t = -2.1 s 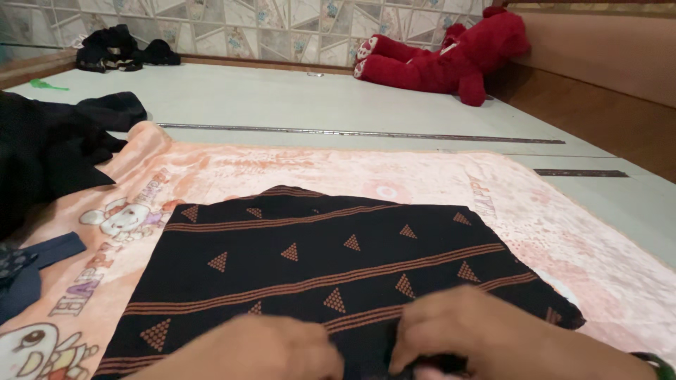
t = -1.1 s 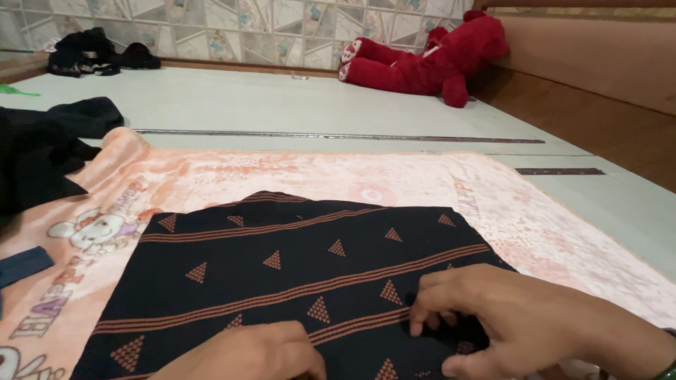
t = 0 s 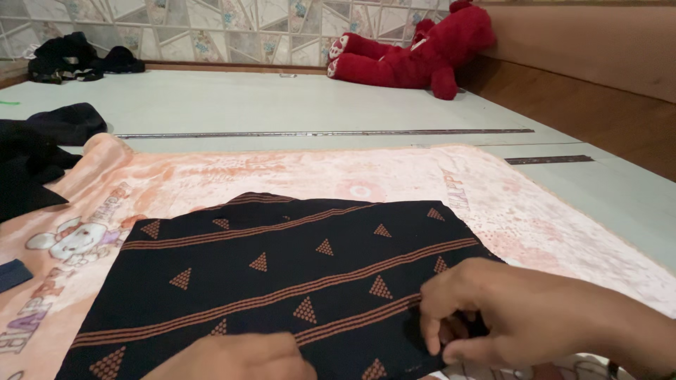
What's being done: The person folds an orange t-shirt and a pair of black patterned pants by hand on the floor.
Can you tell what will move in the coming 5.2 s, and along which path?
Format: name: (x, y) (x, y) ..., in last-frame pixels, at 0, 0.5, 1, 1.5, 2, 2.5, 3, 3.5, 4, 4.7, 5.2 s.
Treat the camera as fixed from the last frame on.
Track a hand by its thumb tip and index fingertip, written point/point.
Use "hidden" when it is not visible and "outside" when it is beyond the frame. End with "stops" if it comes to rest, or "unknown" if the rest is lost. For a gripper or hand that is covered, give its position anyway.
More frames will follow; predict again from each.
black patterned pants: (290, 291) (294, 293) (301, 290) (293, 289) (302, 293) (323, 292) (412, 283) (386, 254) (421, 302) (410, 274) (413, 274)
left hand: outside (299, 378)/(307, 377) outside/(345, 346) (310, 375)/(333, 327) (131, 294)/(83, 291) (78, 334)/(107, 311) (433, 160)/(425, 167) (284, 115)/(298, 126) (470, 179)/(463, 170) (396, 374)/(415, 333) (317, 235)/(300, 230)
right hand: (450, 363)/(445, 354) (450, 377)/(449, 367) (383, 373)/(342, 293) (404, 290)/(407, 230) outside/(338, 330) outside/(350, 321) (443, 257)/(419, 241) outside/(359, 359) (458, 230)/(436, 244) (463, 256)/(450, 222) (458, 229)/(475, 241)

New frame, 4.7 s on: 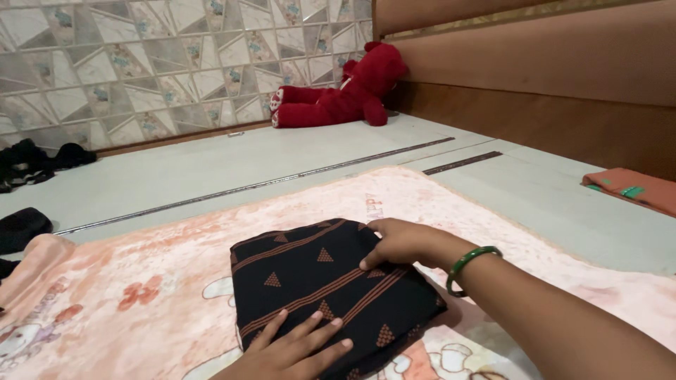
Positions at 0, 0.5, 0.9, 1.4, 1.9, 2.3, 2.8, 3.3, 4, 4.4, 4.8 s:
black patterned pants: (327, 293) (329, 293) (330, 291) (306, 270) (294, 271) (309, 302) (280, 321) (283, 325) (289, 333) (291, 329) (294, 329)
left hand: outside/(341, 345) (231, 279)/(222, 277) (251, 299)/(245, 324) (222, 253)/(209, 239) (214, 265)/(198, 244) (227, 272)/(231, 280) (242, 341)/(247, 300) (231, 340)/(254, 309) (263, 354)/(275, 296) (269, 375)/(282, 300) (268, 372)/(280, 299)
right hand: (366, 268)/(360, 239) (364, 245)/(390, 251) (356, 253)/(373, 252) (351, 221)/(369, 166) (356, 237)/(355, 208) (345, 247)/(357, 244) (316, 326)/(291, 277) (345, 320)/(298, 292) (302, 321)/(298, 276) (301, 359)/(287, 288) (301, 311)/(310, 263)

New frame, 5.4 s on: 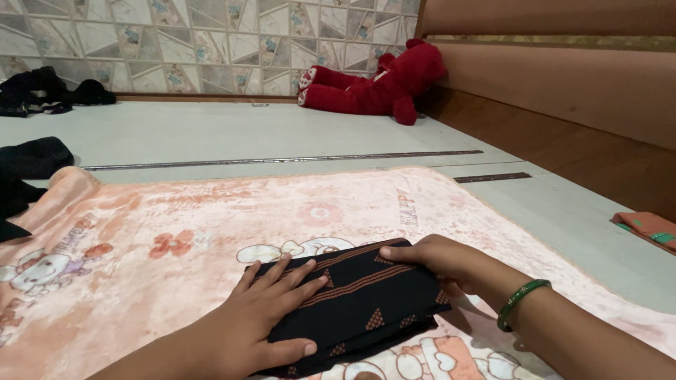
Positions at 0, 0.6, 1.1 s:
black patterned pants: (346, 304) (367, 275) outside
left hand: (311, 347)/(318, 280) (327, 328)/(329, 262) (575, 294)/(571, 232)
right hand: (385, 252)/(404, 278) (408, 240)/(404, 227) outside

